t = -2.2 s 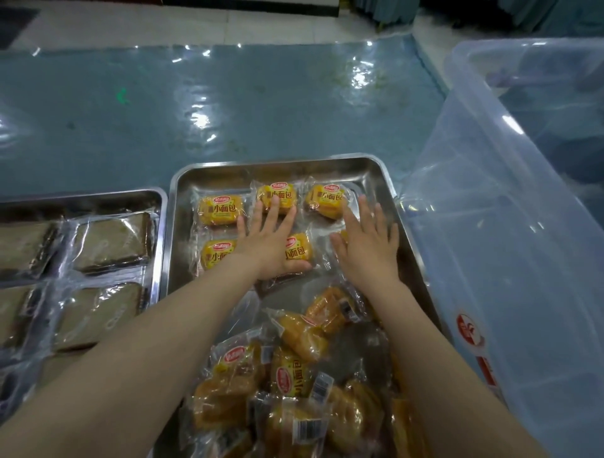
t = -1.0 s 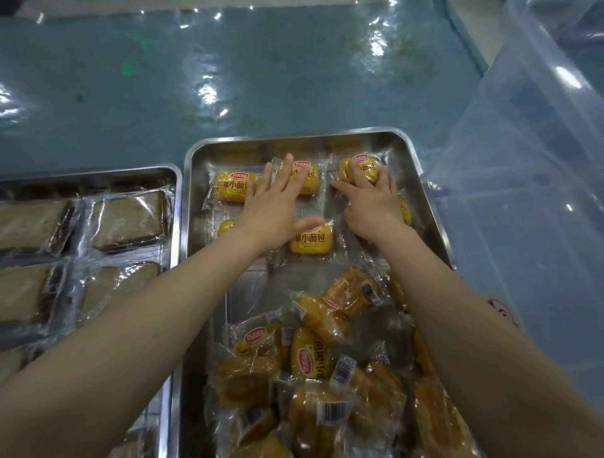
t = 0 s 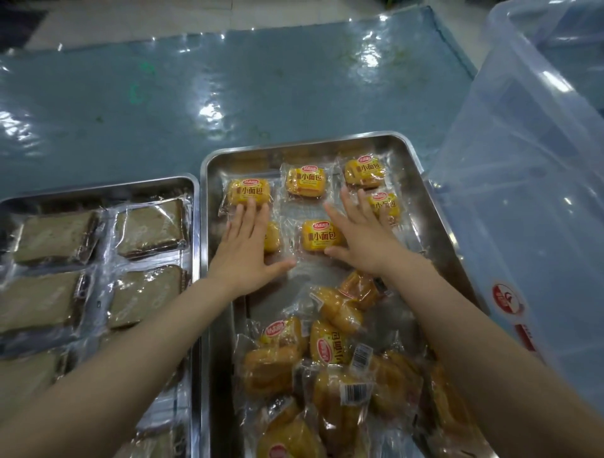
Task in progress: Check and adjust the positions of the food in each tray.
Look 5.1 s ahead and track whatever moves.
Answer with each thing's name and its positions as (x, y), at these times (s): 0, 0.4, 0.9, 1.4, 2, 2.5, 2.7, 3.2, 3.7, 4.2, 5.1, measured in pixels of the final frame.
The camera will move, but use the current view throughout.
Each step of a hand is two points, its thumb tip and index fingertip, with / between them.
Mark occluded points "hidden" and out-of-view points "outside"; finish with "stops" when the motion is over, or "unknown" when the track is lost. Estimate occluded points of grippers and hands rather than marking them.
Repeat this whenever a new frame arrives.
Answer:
yellow wrapped mini bread: (270, 370) (270, 370) (267, 381) (268, 330) (276, 267) (269, 276) (272, 282) (264, 285) stops
yellow wrapped mini bread: (339, 309) (339, 309) (335, 306) (349, 284) (355, 251) (352, 256) (345, 262) (333, 277) (330, 286) (341, 277) (332, 282)
left hand: (294, 261)/(263, 200) (291, 248)/(265, 193) (281, 374)/(263, 359) (255, 298)/(246, 312) (280, 284)/(275, 274) (302, 319)/(291, 284) (302, 300)/(290, 274) (316, 292)/(320, 284) (294, 292)/(308, 284) (326, 304)/(325, 303) (301, 297)/(291, 258)
right hand: (325, 246)/(326, 198) (342, 236)/(338, 201) (341, 329)/(344, 280) (376, 287)/(378, 277) (379, 258)/(378, 242) (372, 263)/(371, 250) (368, 272)/(369, 261) (372, 283)/(358, 278) (370, 281)/(363, 262) (342, 279)/(363, 252) (341, 258)/(354, 257)

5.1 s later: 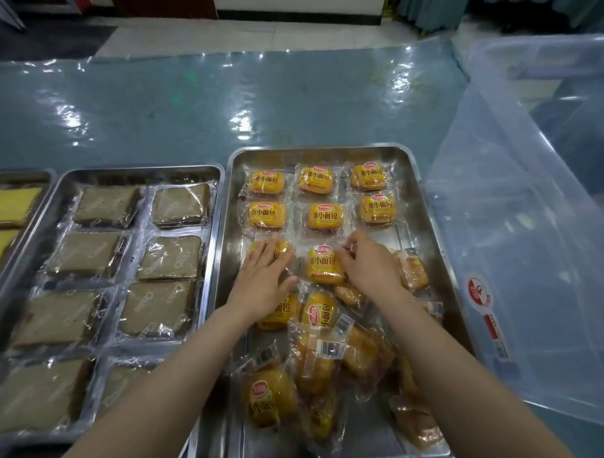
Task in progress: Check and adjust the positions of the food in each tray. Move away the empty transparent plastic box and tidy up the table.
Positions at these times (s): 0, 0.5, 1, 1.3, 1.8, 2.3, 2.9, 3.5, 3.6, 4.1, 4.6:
yellow wrapped mini bread: (326, 265) (318, 259) (311, 251) (321, 251) stops
yellow wrapped mini bread: (412, 270) (412, 270) (412, 270) (412, 270) (406, 266) (400, 262) (395, 246) (353, 255) (352, 257) (376, 243) (383, 239)
left hand: (297, 274)/(293, 240) (295, 269)/(294, 239) (298, 274)/(294, 240) (295, 270)/(285, 231) (294, 291)/(287, 248) (294, 293)/(287, 246) (305, 270)/(310, 229) (314, 245)/(326, 254) (315, 244)/(326, 254) (321, 250)/(320, 240) (268, 269)/(281, 257)
right hand: (336, 245)/(347, 246) (307, 248)/(316, 209) (301, 235)/(312, 203) (363, 249)/(360, 223) (389, 258)/(390, 234) (403, 276)/(406, 241) (403, 247)/(402, 230) (386, 241)/(381, 232) (385, 242)/(387, 229) (387, 255)/(412, 219) (371, 246)/(371, 226)

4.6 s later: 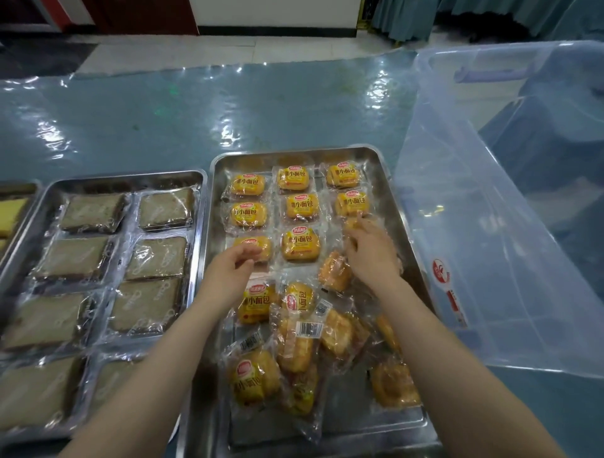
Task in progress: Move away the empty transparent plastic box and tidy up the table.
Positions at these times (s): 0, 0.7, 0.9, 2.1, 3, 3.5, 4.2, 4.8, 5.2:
yellow wrapped mini bread: (335, 271) (327, 296) (338, 285) (310, 299) (303, 291) (307, 288) stops
yellow wrapped mini bread: (380, 303) (380, 303) (380, 303) (380, 303) (380, 303) (355, 320) (349, 355) (349, 312) (390, 277)
left hand: (251, 261)/(263, 249) (261, 318)/(266, 285) (279, 328)/(278, 287) (282, 369)/(267, 298) (279, 341)/(268, 287) (268, 321)/(255, 276) (311, 303)/(312, 314) (314, 321)/(313, 285) (299, 292)/(299, 272)
right hand: (346, 236)/(346, 219) (336, 311)/(319, 271) (336, 287)/(340, 263) (304, 277)/(291, 280) (317, 304)/(297, 282) (355, 299)/(364, 280) (357, 298)/(352, 289) (341, 299)/(351, 281) (384, 273)/(393, 252)

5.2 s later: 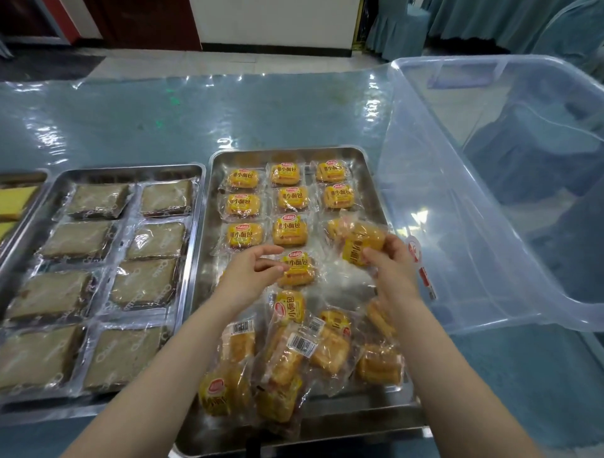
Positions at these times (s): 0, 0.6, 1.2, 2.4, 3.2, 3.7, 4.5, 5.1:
yellow wrapped mini bread: (362, 244) (347, 255) (357, 254) (350, 254) stops
yellow wrapped mini bread: (240, 344) (240, 344) (240, 344) (241, 339) (236, 311) (240, 289) (256, 262) (239, 308)
yellow wrapped mini bread: (288, 307) (288, 307) (288, 307) (311, 303) hidden hidden hidden (325, 297)
left hand: (285, 265)/(286, 247) (255, 285)/(248, 250) (261, 273)/(248, 239) (250, 345)/(247, 307) (234, 297)/(225, 286) (228, 306)/(231, 273) (210, 305)/(200, 268) (210, 321)/(229, 285)
right hand: (362, 251)/(371, 233) (348, 266)/(336, 246) (309, 266)/(313, 233) (306, 308)/(327, 283) (250, 312)/(244, 292) (268, 297)/(259, 297) (259, 268)/(263, 250) (231, 302)/(235, 277)

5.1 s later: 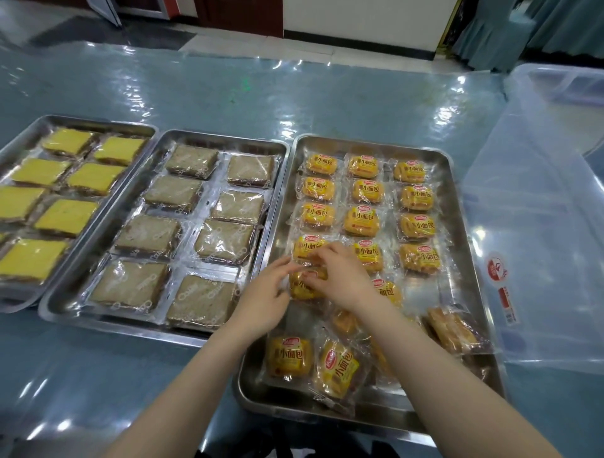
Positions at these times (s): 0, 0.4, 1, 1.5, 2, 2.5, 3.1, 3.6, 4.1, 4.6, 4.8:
yellow wrapped mini bread: (385, 292) (385, 292) (385, 292) (385, 292) (385, 292) (385, 298) (373, 293) stops
yellow wrapped mini bread: (290, 356) (290, 356) (290, 356) (294, 347) hidden hidden (333, 373) stops
yellow wrapped mini bread: (454, 329) (454, 329) (454, 329) (454, 329) (454, 329) (454, 329) (454, 329) (438, 324) (424, 305) (422, 310) (407, 311)
yellow wrapped mini bread: (345, 321) (345, 321) (345, 321) (345, 321) (345, 321) (345, 321) (373, 337) (379, 342) (374, 335) stops
left hand: (282, 288)/(305, 260) (307, 310)/(319, 274) (292, 321)/(300, 277) (308, 349)/(317, 313) (317, 342)/(333, 309) (318, 321)/(322, 284) (360, 337)/(360, 302) (358, 350)/(373, 315) (369, 311)/(370, 279) (385, 291)/(379, 294) (375, 283)/(367, 284)
right hand: (302, 276)/(307, 254) (331, 288)/(334, 268) (335, 334)/(345, 298) (357, 354)/(366, 315) (363, 339)/(368, 315) (402, 304)/(385, 282) (384, 299)/(375, 273) (424, 346)/(426, 302) (452, 296)/(445, 291) (455, 292)/(446, 287) (441, 301)/(440, 295)

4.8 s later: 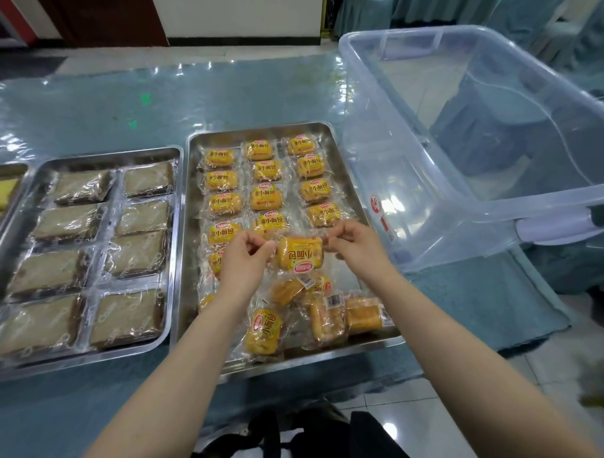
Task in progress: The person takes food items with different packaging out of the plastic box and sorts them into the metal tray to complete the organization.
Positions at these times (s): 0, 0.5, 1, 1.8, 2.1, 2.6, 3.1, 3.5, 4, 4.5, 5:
yellow wrapped mini bread: (300, 254) (293, 243) (332, 236) stops
yellow wrapped mini bread: (289, 290) (289, 290) (289, 290) (289, 290) (289, 284) (285, 278) (264, 264) (256, 274) (280, 287) stops
yellow wrapped mini bread: (318, 285) (318, 285) (318, 285) (318, 285) (318, 282) (337, 272) (328, 250) (325, 262) (333, 271) (342, 279) (337, 280)
left hand: (273, 241)/(265, 244) (278, 241)/(277, 239) (273, 247)/(272, 237) (252, 265)/(257, 254) (288, 291)/(285, 267) (280, 283)/(284, 262) (245, 268)/(248, 257) (236, 269)/(242, 261) (271, 256)/(277, 255) (302, 301)/(307, 271) (243, 282)/(249, 265)
right hand: (331, 239)/(327, 234) (303, 243)/(316, 239) (341, 230)/(357, 222) (324, 264)/(320, 251) (318, 294)/(318, 271) (337, 275)/(362, 247) (347, 247)/(350, 232) (332, 264)/(314, 234) (330, 289)/(319, 268) (341, 289)/(338, 266) (336, 288)/(337, 263)

